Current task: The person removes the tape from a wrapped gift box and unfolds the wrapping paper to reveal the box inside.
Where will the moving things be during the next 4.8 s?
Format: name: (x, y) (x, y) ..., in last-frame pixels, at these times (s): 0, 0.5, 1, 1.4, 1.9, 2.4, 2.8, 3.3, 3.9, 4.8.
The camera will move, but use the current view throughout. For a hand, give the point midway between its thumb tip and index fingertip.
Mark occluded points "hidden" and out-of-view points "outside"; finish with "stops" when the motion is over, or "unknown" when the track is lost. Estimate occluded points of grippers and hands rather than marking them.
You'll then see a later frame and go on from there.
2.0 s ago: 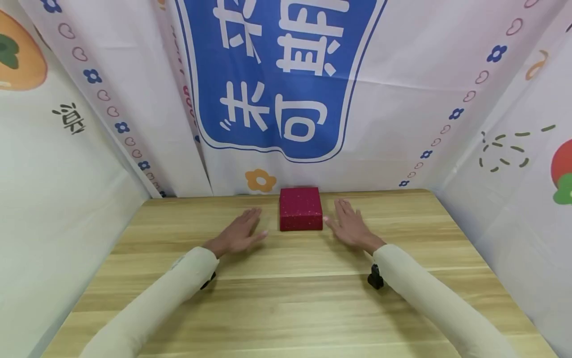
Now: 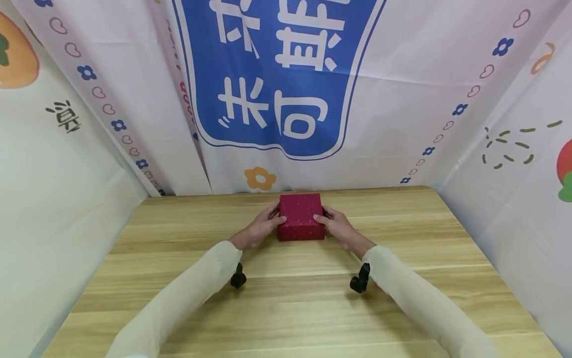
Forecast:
gift box wrapped in red paper: (301, 216) (301, 226) (302, 229) (302, 227) (303, 220) (302, 218) (301, 219) (301, 219) (303, 226) (300, 231)
left hand: (275, 209) (275, 218) (274, 217) (277, 213) (276, 205) (277, 202) (274, 197) (278, 206) (282, 224) (280, 226)
right hand: (310, 210) (311, 220) (314, 218) (310, 213) (313, 206) (315, 195) (311, 198) (310, 203) (310, 217) (310, 223)

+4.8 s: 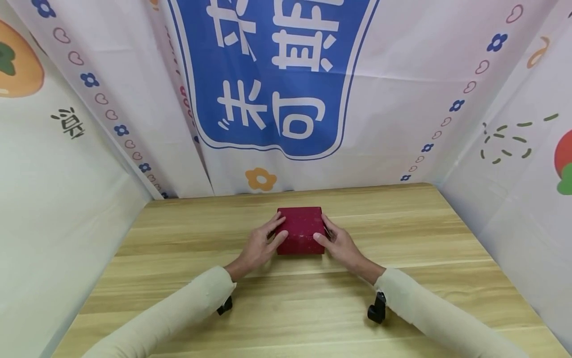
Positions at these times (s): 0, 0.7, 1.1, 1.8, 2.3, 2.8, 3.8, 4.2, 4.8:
left hand: (280, 226) (284, 224) (292, 222) (294, 226) (296, 229) unknown

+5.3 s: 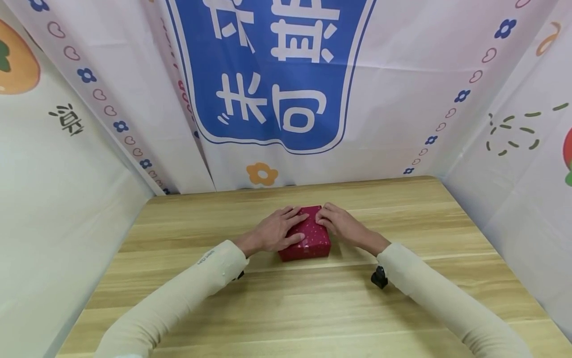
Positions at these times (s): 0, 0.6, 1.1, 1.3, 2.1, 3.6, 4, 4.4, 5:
right hand: (310, 223) (312, 222) (315, 222) (316, 221) (318, 219) (323, 218) (319, 224) (315, 226) (313, 223)

